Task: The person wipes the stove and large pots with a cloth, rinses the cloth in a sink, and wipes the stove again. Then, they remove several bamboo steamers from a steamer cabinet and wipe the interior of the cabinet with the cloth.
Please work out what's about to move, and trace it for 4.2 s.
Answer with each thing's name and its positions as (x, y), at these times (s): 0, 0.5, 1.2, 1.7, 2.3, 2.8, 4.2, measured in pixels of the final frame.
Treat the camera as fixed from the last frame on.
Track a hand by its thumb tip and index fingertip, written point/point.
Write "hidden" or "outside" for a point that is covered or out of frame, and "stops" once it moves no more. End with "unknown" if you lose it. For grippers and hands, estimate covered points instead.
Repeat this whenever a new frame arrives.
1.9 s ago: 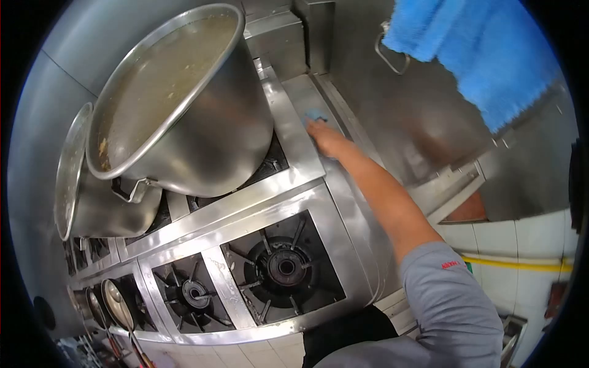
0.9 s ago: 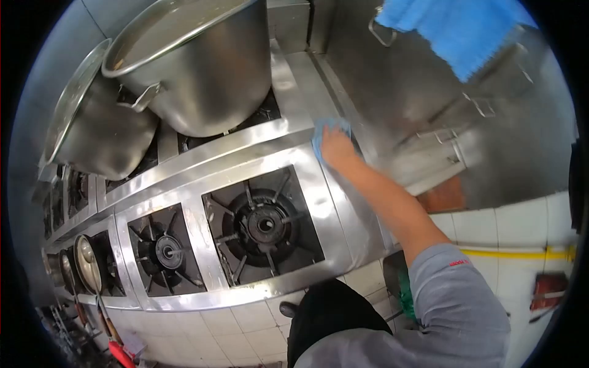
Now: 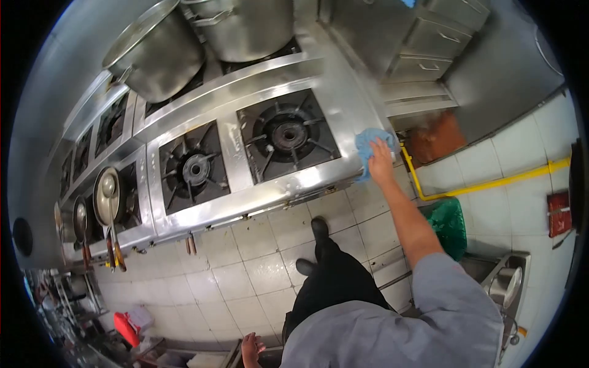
small light blue cloth: (372, 145) (218, 202) (397, 140) (346, 153) (224, 105) (278, 84) (142, 154)
left hand: (253, 333)/(255, 333) (268, 341)/(270, 340) (262, 335)/(264, 334) (236, 302)/(238, 302) (233, 305)/(236, 305) (229, 330)/(234, 330) (174, 313)/(178, 314)
right hand: (372, 157)/(370, 142) (230, 217)/(221, 213) (393, 152)/(399, 140) (349, 165)/(349, 149) (217, 113)/(218, 110) (275, 83)/(286, 79) (146, 163)/(144, 159)

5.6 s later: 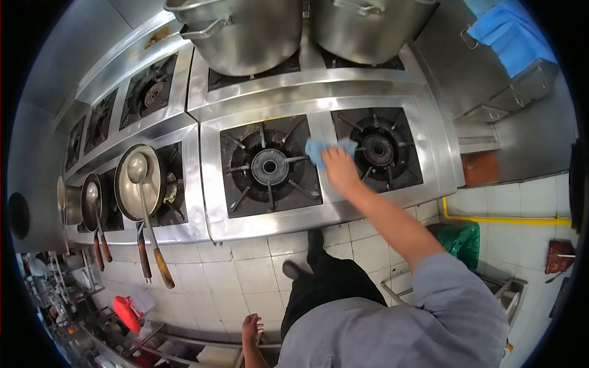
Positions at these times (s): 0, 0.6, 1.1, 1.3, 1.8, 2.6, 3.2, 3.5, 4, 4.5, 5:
small light blue cloth: (328, 150) (316, 114) (330, 203) (308, 215) (434, 192) (283, 231) (304, 343) (359, 348) (357, 323) (353, 331) (349, 338)
small gray scouring pad: hidden hidden hidden hidden hidden hidden hidden (499, 360) (513, 322) (513, 313) (514, 311)
left hand: (255, 313)/(256, 313) (257, 322)/(259, 322) (258, 310)/(259, 310) (257, 300)/(257, 300) (239, 306)/(239, 306) (208, 341)/(209, 340) (284, 336)/(286, 324) (333, 340)/(336, 332) (349, 334)/(348, 329) (352, 349)/(348, 347) (345, 352)/(340, 350)
right hand: (330, 162)/(326, 153) (320, 123)/(321, 103) (333, 219)/(326, 205) (317, 237)/(307, 222) (426, 194)/(436, 187) (290, 242)/(287, 234) (313, 344)/(321, 330) (391, 357)/(395, 351) (505, 314)/(506, 312) (512, 301)/(511, 299) (509, 298)/(510, 296)

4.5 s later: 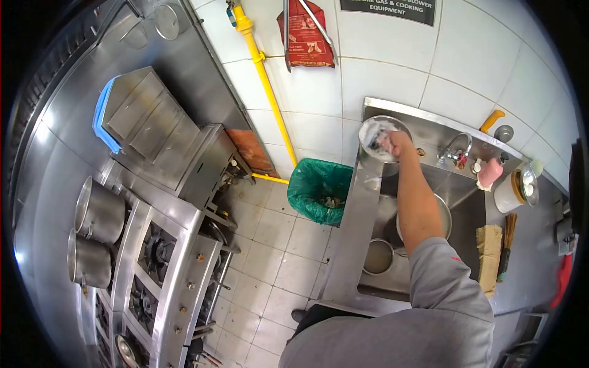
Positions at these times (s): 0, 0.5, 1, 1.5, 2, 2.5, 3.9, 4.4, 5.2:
small light blue cloth: (257, 350) (267, 356) outside outside outside outside (238, 357) stops
small gray scouring pad: (378, 140) (380, 136) (397, 114) (373, 117) (151, 256) (110, 282) (115, 305) (118, 299) (111, 297)
left hand: (276, 363)/(276, 363) outside outside outside outside outside (237, 360)/(243, 360) (241, 362)/(247, 362) (239, 366)/(245, 366)
right hand: (385, 129)/(383, 131) (378, 137)/(382, 132) (398, 114)/(397, 110) (380, 106)/(380, 108) (171, 240)/(174, 235) (124, 273)/(122, 272) (126, 292)/(126, 293) (128, 286)/(128, 286) (126, 290)/(125, 292)

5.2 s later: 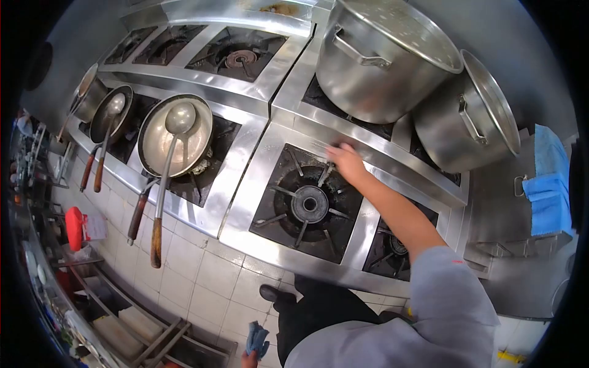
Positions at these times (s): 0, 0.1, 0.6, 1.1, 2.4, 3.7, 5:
small light blue cloth: (257, 339) (251, 339) (223, 253) (253, 150) (377, 249) (207, 213) (205, 206)
small gray scouring pad: (333, 155) (363, 168) (379, 224) (424, 313) (410, 355) outside (271, 236)
left hand: (254, 348)/(252, 346) (247, 341)/(245, 337) (217, 261)/(213, 253) (273, 151)/(266, 140) (384, 237)/(377, 229) (210, 229)/(215, 217) (205, 219)/(208, 206)
right hand: (334, 158)/(328, 151) (364, 172)/(358, 165) (382, 228)/(380, 214) (422, 312)/(427, 305) (407, 356)/(411, 352) outside (283, 248)/(276, 234)

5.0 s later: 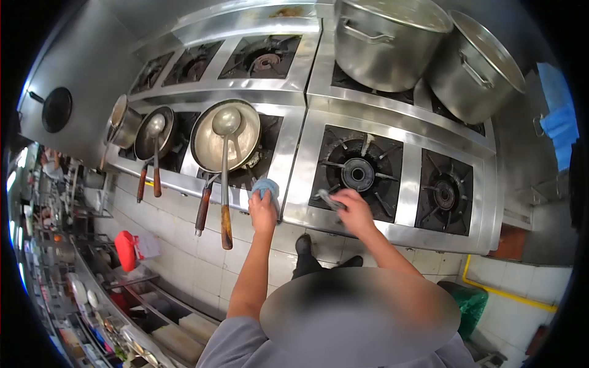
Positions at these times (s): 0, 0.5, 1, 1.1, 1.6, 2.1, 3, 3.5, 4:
small light blue cloth: (265, 190) (264, 188) (269, 195) (277, 200) (316, 132) (299, 193) (325, 120) (383, 126) (425, 176)
small gray scouring pad: (330, 201) (304, 156) (299, 184) (299, 174) (427, 209) (426, 308) (418, 321) (414, 328) (427, 334)
left hand: (267, 202)/(267, 190) (269, 202)/(268, 189) (271, 210)/(269, 195) (278, 214)/(276, 198) (312, 141)/(316, 132) (296, 195)/(297, 190) (317, 136)/(325, 123) (379, 128)/(380, 124) (418, 182)/(423, 178)
right hand: (343, 210)/(335, 197) (304, 163)/(305, 164) (303, 180)/(306, 180) (302, 174)/(303, 173) (429, 215)/(428, 203) (427, 304)/(428, 303) (419, 317)/(419, 318) (418, 325)/(418, 324) (430, 332)/(430, 331)

